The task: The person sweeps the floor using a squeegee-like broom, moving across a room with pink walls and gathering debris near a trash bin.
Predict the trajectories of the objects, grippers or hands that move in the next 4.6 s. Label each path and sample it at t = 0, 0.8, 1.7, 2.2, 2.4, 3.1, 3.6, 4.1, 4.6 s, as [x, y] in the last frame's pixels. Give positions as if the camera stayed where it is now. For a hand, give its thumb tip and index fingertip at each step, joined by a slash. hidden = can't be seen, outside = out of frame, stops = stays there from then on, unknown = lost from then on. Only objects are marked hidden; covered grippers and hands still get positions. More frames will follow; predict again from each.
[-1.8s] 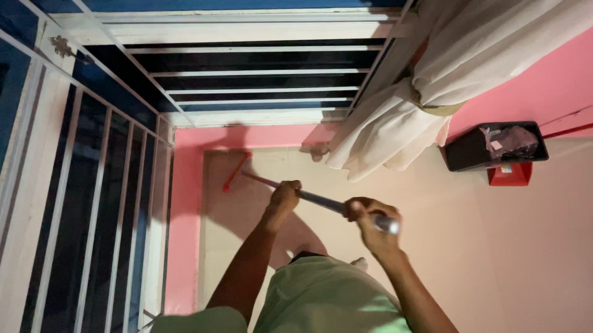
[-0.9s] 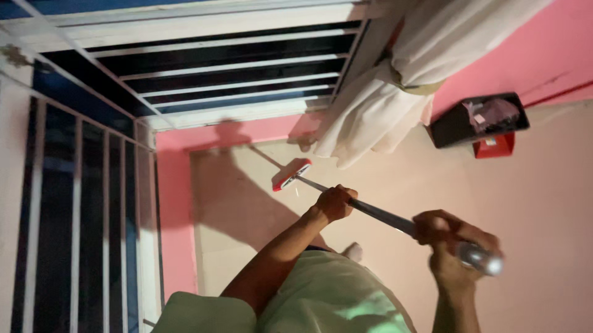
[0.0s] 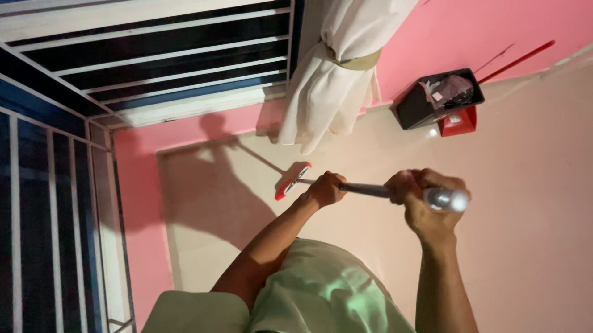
gray-handled broom with red head: [348, 187] [347, 203] [282, 236] [272, 249] [241, 254] [289, 279] [267, 287] [295, 294] [297, 269]
left hand: [347, 186]/[339, 189] [332, 200]/[330, 198] [279, 226]/[276, 227] [276, 235]/[274, 235] [248, 241]/[246, 240] [301, 263]/[297, 263] [274, 269]/[272, 266] [296, 264]/[294, 260] [293, 245]/[287, 245]
right hand: [405, 169]/[418, 202] [418, 193]/[426, 216] [349, 232]/[358, 254] [339, 259]/[360, 281] [291, 258]/[305, 273] [387, 324]/[393, 315] [321, 312]/[339, 329] outside [347, 295]/[357, 308]

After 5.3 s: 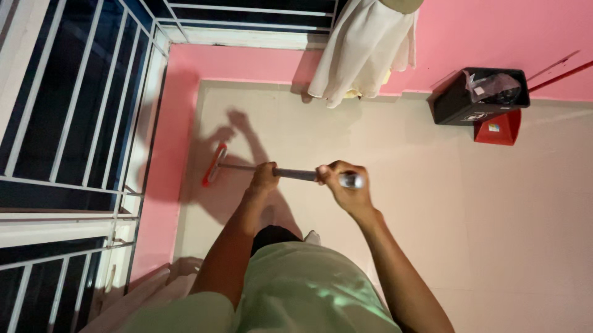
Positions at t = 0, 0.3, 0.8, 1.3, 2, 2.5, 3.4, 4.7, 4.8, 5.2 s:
gray-handled broom with red head: [281, 172] [316, 179] [270, 179] [279, 198] [247, 215] [298, 235] [342, 259] [255, 283] [256, 289] outside
left hand: [277, 169]/[278, 172] [312, 179]/[311, 179] [271, 175]/[269, 176] [288, 195]/[282, 198] [261, 208]/[258, 208] [308, 226]/[305, 221] [340, 245]/[335, 242] [259, 261]/[257, 264] [264, 265]/[260, 266] [301, 311]/[298, 305]
right hand: [324, 166]/[330, 185] [357, 165]/[363, 187] [302, 163]/[311, 183] [309, 189]/[314, 208] [281, 223]/[284, 245] [346, 242]/[361, 279] [391, 282]/[406, 318] [298, 303]/[306, 320] [296, 316]/[306, 331] outside

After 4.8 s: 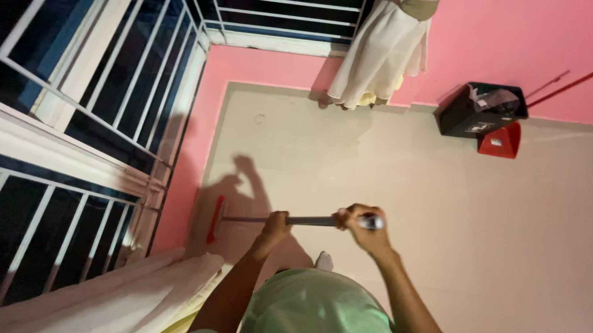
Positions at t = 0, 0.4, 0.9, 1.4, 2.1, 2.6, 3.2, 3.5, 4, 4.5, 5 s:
gray-handled broom with red head: [294, 220] [331, 238] [265, 245] [284, 245] [375, 263] [292, 258] [384, 286] [414, 286] [348, 291] [332, 309] [263, 317]
left hand: [293, 219]/[289, 220] [335, 239]/[331, 236] [270, 238]/[268, 241] [283, 239]/[281, 238] [370, 259]/[364, 255] [289, 245]/[285, 248] [370, 273]/[367, 270] [397, 274]/[392, 273] [335, 280]/[332, 277] [331, 294]/[326, 288] [267, 295]/[264, 298]
right hand: [342, 210]/[349, 227] [388, 235]/[405, 268] [309, 246]/[321, 264] [341, 252]/[351, 272] [412, 253]/[430, 283] [342, 264]/[355, 279] [497, 309]/outside [522, 315]/outside [448, 321]/outside outside outside

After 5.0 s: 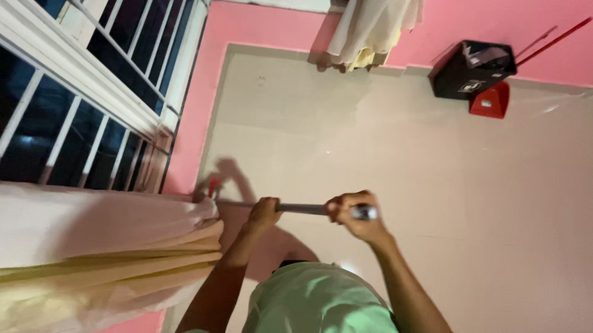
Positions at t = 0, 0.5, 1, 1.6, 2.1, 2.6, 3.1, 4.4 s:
gray-handled broom with red head: [284, 207] [378, 229] [354, 240] [399, 261] [417, 270] [343, 272] [379, 290] outside
left hand: [281, 209]/[278, 211] [368, 227]/[361, 226] [345, 234]/[339, 237] [377, 252]/[373, 248] [395, 258]/[388, 258] [329, 257]/[327, 256] [371, 271]/[365, 269] [262, 324]/[261, 326]
right hand: [333, 204]/[349, 222] [446, 221]/[472, 246] [441, 242]/[462, 261] [527, 284]/[553, 301] [527, 290]/[551, 309] [441, 298]/[463, 315] [482, 326]/outside outside

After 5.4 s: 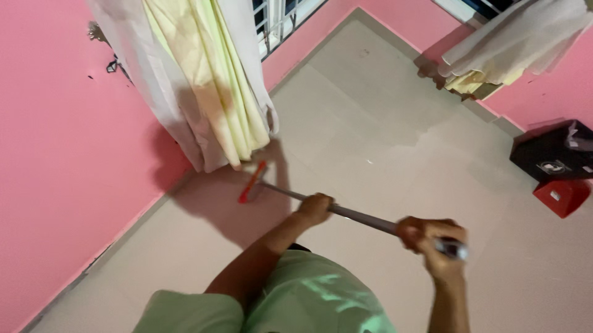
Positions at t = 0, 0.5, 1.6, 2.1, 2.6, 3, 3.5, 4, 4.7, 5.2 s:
gray-handled broom with red head: [336, 209] [339, 228] [255, 240] [261, 254] [246, 256] [298, 281] [228, 257] [267, 284] [294, 300] [211, 309]
left hand: [334, 209]/[331, 208] [327, 226]/[326, 224] [260, 234]/[259, 230] [279, 247]/[277, 243] [265, 247]/[261, 246] [317, 270]/[315, 266] [238, 243]/[235, 242] [280, 269]/[275, 267] [303, 275]/[297, 272] [223, 289]/[222, 288]
right hand: [413, 228]/[431, 253] [439, 253]/[460, 277] [308, 266]/[323, 288] [287, 300]/[313, 332] [301, 286]/[299, 320] [338, 311]/outside [273, 269]/[276, 291] [349, 314]/outside outside outside

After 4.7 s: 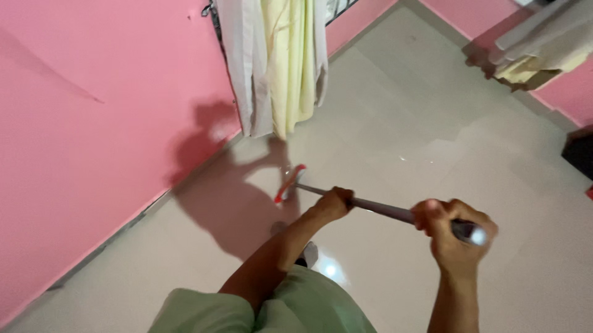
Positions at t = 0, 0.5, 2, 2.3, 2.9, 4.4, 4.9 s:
gray-handled broom with red head: [358, 203] [279, 212] [195, 221] [175, 226] [222, 244] [245, 272] [138, 284]
left hand: [355, 204]/[350, 202] [279, 213]/[278, 213] [226, 222]/[224, 221] [205, 218]/[205, 218] [248, 236]/[247, 233] [274, 253]/[271, 251] [175, 267]/[176, 265]
right hand: [432, 197]/[437, 231] [343, 208]/[345, 228] [222, 231]/[241, 261] [180, 237]/[194, 258] [249, 271]/[261, 310] [231, 320]/outside [136, 304]/[156, 329]

